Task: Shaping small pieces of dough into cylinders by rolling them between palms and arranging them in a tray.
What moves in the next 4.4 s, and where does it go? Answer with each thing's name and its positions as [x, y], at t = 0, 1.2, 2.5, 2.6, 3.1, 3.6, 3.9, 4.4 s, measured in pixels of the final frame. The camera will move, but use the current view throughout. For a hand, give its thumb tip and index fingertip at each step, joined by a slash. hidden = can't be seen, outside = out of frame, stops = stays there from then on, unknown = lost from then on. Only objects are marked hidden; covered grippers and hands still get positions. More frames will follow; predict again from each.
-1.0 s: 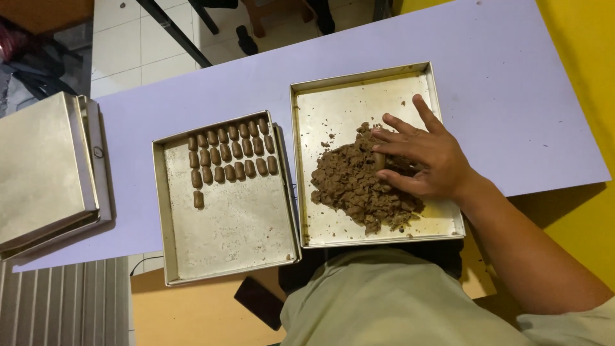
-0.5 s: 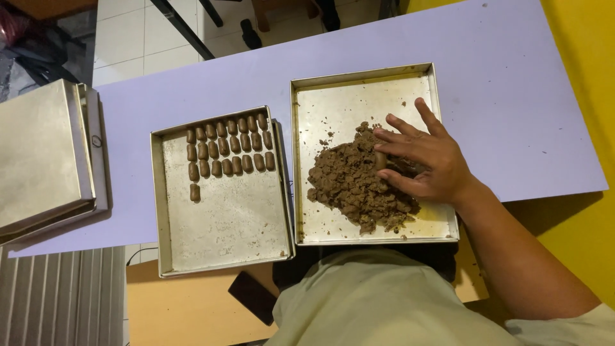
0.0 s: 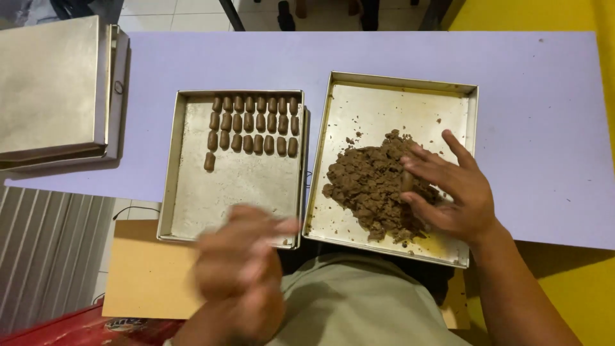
small brown dough cylinder: [407, 181] [233, 168] [212, 170] [213, 169] [216, 166] stops
left hand: [308, 241]/[304, 226] [239, 172]/[235, 166] [220, 156]/[210, 165] [221, 158]/[211, 162] [225, 171]/[217, 157] [229, 167]/[219, 155] [270, 180]/[263, 167] [389, 211]/[390, 190]
right hand: [400, 197]/[407, 170] [384, 204]/[383, 186] [382, 203]/[375, 198] [383, 204]/[375, 199] [383, 203]/[374, 198] [392, 187]/[390, 169] [396, 208]/[395, 178] [428, 171]/[424, 155]

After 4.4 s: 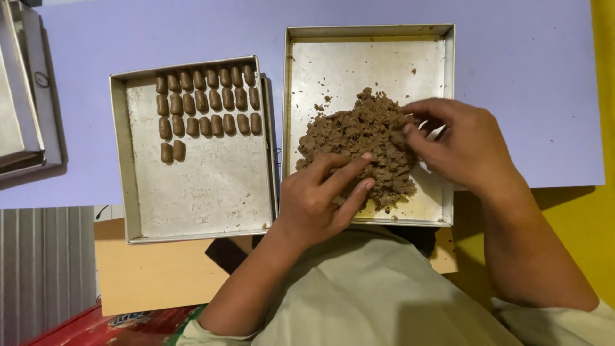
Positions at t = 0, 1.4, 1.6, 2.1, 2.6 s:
small lump of crumbly brown dough: hidden hidden hidden [364, 106] [368, 122]
left hand: [368, 181]/[367, 159] [366, 182]/[361, 161] [364, 182]/[359, 162] [370, 140]/[355, 100] [371, 137]/[372, 101]
right hand: [408, 129]/[402, 111] [352, 100]/[381, 87] [367, 90]/[385, 89] [366, 105]/[364, 98] [376, 127]/[373, 115]

